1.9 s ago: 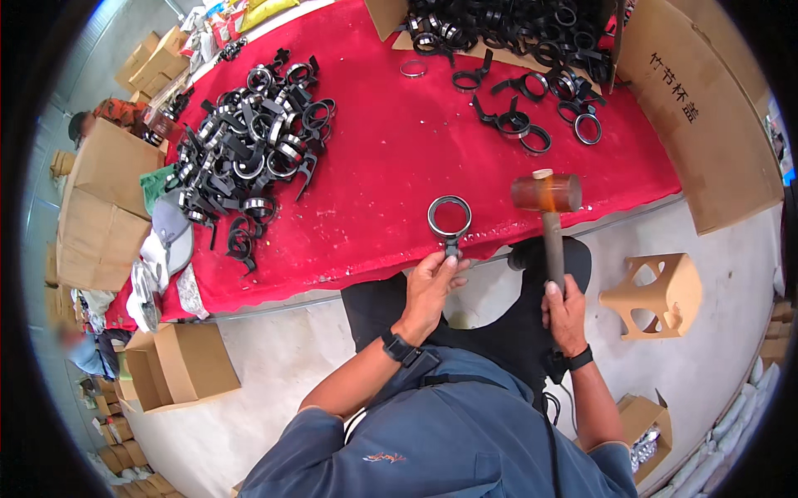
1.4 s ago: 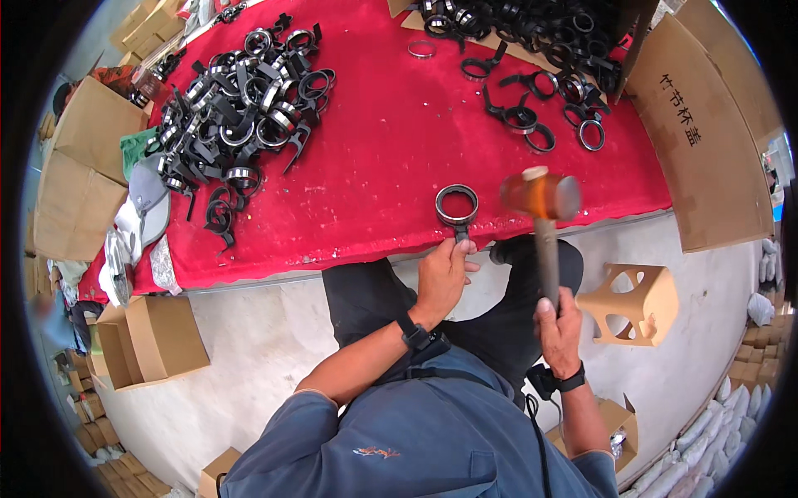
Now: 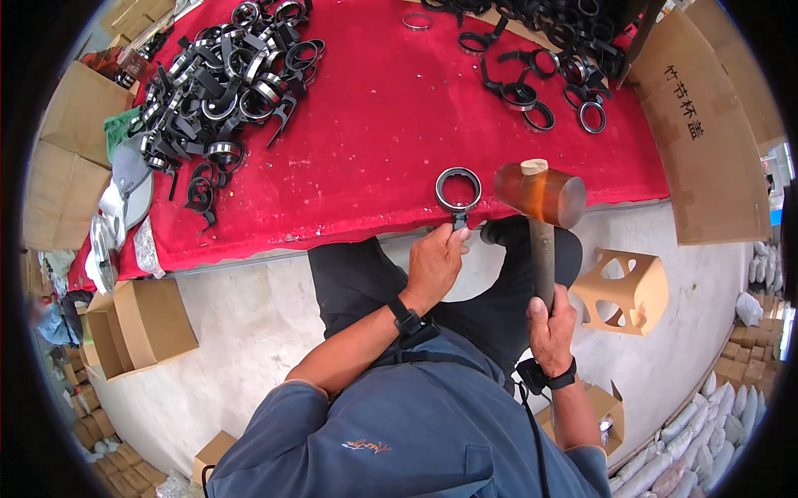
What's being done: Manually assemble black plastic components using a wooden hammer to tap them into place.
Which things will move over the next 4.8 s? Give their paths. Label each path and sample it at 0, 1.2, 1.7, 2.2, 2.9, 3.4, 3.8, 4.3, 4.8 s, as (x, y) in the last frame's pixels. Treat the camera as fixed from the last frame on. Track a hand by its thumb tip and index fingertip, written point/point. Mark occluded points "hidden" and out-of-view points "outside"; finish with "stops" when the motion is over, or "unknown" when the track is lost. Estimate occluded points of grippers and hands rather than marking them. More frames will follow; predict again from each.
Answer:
wooden-handled amber mallet: (541, 222) (512, 128) (493, 124) stops
black plastic ring component: (458, 194) (471, 208) (473, 199) (477, 237) (453, 259) (453, 260) (459, 263) (471, 275) (474, 271)
silver metal band: (458, 188) (471, 203) (466, 193) (470, 230) (510, 234) (510, 269) (510, 273) (500, 276) (491, 274)
left hand: (462, 231)/(459, 239) (457, 239)/(446, 228) (456, 246)/(445, 235) (441, 227)/(477, 205) (415, 228)/(470, 261) (443, 301)/(454, 221) (449, 309)/(446, 207) (465, 322)/(457, 216) (465, 314)/(466, 230)
right hand: (535, 297)/(541, 289) (534, 196)/(530, 220) (449, 233)/(488, 147) (452, 260)/(478, 197) (533, 237)/(512, 185) (530, 316)/(526, 219) (501, 331)/(526, 237) (479, 327)/(513, 246) (465, 322)/(494, 248)

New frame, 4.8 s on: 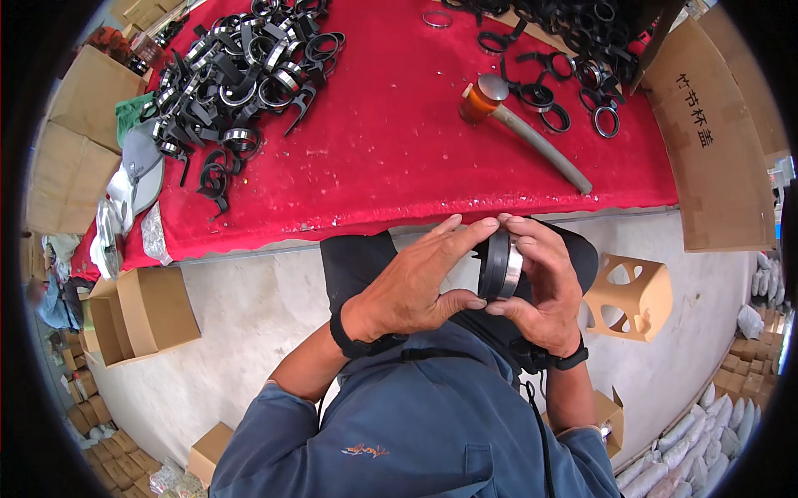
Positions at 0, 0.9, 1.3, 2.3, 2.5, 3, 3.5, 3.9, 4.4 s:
wooden-handled amber mallet: (511, 120) (511, 120) (511, 120) (511, 120) (511, 120) (511, 120) (511, 120) (507, 122) (562, 188)
black plastic ring component: (495, 264) (498, 255) (503, 256) (536, 224) (529, 199) (469, 220) (455, 202) (467, 196) (478, 192)
silver metal band: (511, 268) (505, 261) (503, 255) (540, 223) (530, 196) (469, 215) (455, 197) (468, 190) (478, 186)
left hand: (483, 307)/(488, 223) (473, 264)/(499, 222) (499, 238)/(484, 240) (526, 216)/(512, 226) (517, 210)/(515, 196) (475, 265)/(471, 241) (463, 242)/(457, 243) (479, 229)/(472, 238) (486, 227)/(486, 232)
right hand: (483, 315)/(516, 241) (544, 238)/(517, 228) (527, 263)/(519, 244) (585, 194)/(546, 217) (541, 186)/(532, 201) (522, 175)/(481, 209) (511, 165)/(514, 165) (534, 161)/(539, 142) (550, 248)/(557, 226)

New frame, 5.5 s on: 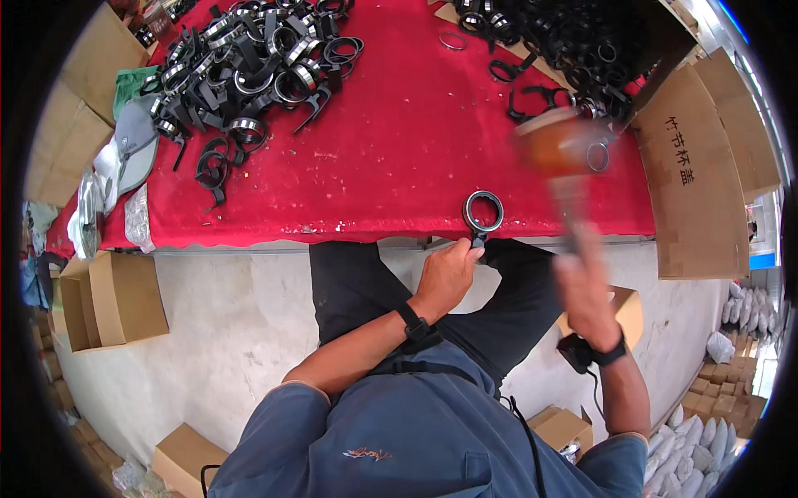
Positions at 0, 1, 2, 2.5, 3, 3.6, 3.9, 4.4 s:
wooden-handled amber mallet: (570, 189) (531, 220) (550, 205) (597, 229) (619, 212) (637, 239) (639, 243) (627, 238)
black plastic ring component: (483, 215) (470, 213) (475, 214) (502, 207) (557, 264) (558, 272) (553, 275) (548, 281)
silver metal band: (483, 210) (471, 208) (476, 209) (502, 202) (560, 259) (561, 268) (555, 271) (549, 277)
left hand: (477, 250)/(466, 257) (464, 244)/(458, 254) (474, 245)/(461, 255) (508, 257)/(483, 268) (530, 313)/(517, 302) (532, 283)/(524, 266) (526, 284)/(520, 271) (520, 264)/(517, 286)
right hand: (558, 262)/(566, 228) (534, 262)/(529, 263) (534, 271)/(545, 241) (574, 282)/(561, 255) (607, 282)/(573, 239) (585, 279)/(583, 253) (576, 283)/(581, 257) (581, 283)/(571, 257)

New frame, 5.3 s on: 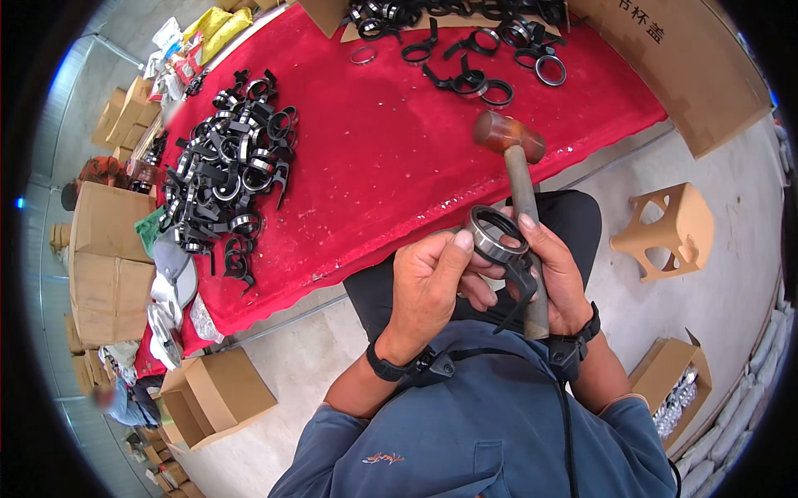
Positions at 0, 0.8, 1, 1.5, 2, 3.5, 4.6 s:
wooden-handled amber mallet: (519, 174) (586, 173) (606, 184) (595, 199) (601, 202) (535, 207) (492, 109)
black plastic ring component: (501, 243) (179, 138) (177, 158) hidden hidden hidden hidden
silver metal band: (496, 235) (178, 135) (177, 156) hidden hidden hidden hidden
black plastic ring component with metal band: (466, 82) (466, 82) (466, 82) (455, 77) (391, 40) (475, 184) (480, 192)
left hand: (458, 233)/(484, 259) (181, 148)/(194, 154) (189, 149)/(190, 154) (435, 92)/(434, 81) (392, 65)/(398, 72) (488, 214)/(487, 223) (486, 225)/(477, 237)
right hand: (525, 214)/(502, 214) (569, 223)/(572, 209) (585, 226)/(588, 215) (569, 235)/(576, 226) (575, 236)/(581, 226) (546, 256)/(557, 227) (525, 174)/(534, 172)

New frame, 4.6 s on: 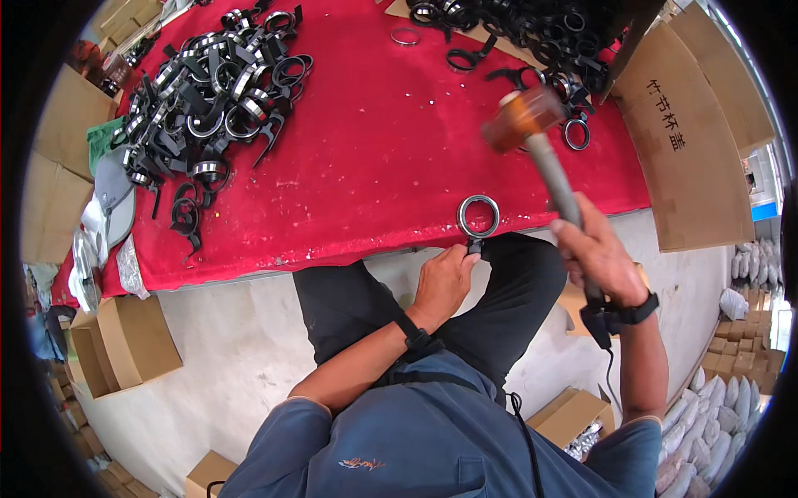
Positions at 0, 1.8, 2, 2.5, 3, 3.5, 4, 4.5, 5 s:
wooden-handled amber mallet: (545, 159) (554, 232) (565, 236) (564, 244) (566, 239) (559, 235) (534, 239) (533, 251) (591, 263)
black plastic ring component with metal band: (478, 220) (254, 80) (228, 56) (332, 29) stops
black plastic ring component with metal band: (464, 59) (464, 59) (464, 59) (464, 59) (457, 55) (400, 151) (449, 204) (458, 211) (462, 212)
left hand: (477, 255)/(463, 263) (252, 73)/(234, 65) (241, 48)/(220, 44) (448, 42)/(442, 33) (470, 38)/(458, 34) (412, 181)/(408, 187) (456, 239)/(461, 247) (465, 245)/(461, 254) (470, 248)/(464, 256)
right hand: (552, 232)/(555, 231) (532, 277)/(536, 265) (540, 279)/(545, 267) (541, 283)/(545, 273) (540, 280)/(545, 268) (534, 279)/(539, 267) (517, 294)/(522, 269) (518, 300)/(531, 277) (549, 309)/(570, 285)

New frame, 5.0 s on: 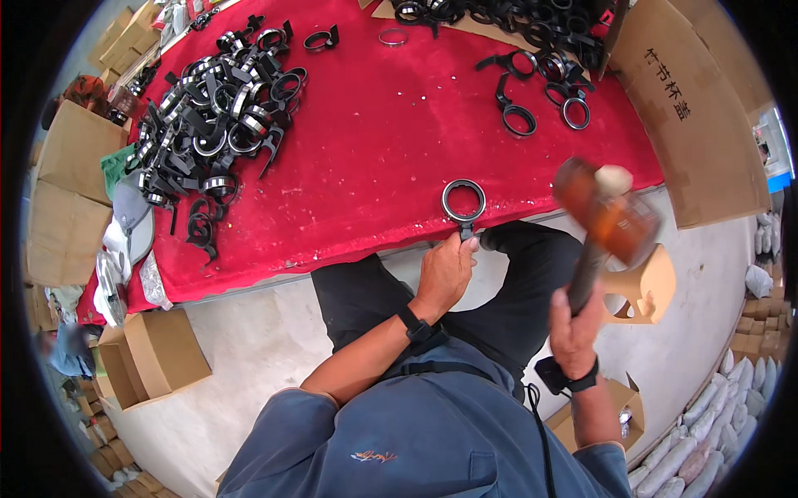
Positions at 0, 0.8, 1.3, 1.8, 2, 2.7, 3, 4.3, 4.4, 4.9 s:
wooden-handled amber mallet: (596, 243) (642, 113) (615, 49) (555, 186) (537, 192) (612, 245) (561, 238) (554, 209) stops
black plastic ring component with metal band: (464, 204) (460, 206) (463, 207) (471, 205) (471, 207) (439, 204) (445, 208) (395, 185) (400, 184) (428, 255)
left hand: (474, 239)/(470, 248) (469, 242)/(464, 251) (467, 243)/(461, 250) (474, 240)/(464, 249) (469, 241)/(460, 250) (448, 235)/(461, 251) (452, 243)/(451, 252) (353, 226)/(391, 260) (354, 229)/(393, 264) (372, 265)/(405, 289)
right hand: (555, 294)/(576, 267) (612, 200)/(619, 186) (595, 169)/(608, 140) (556, 263)/(564, 231) (548, 266)/(559, 238) (560, 294)/(579, 267) (528, 291)/(544, 269) (536, 256)/(540, 250) stops

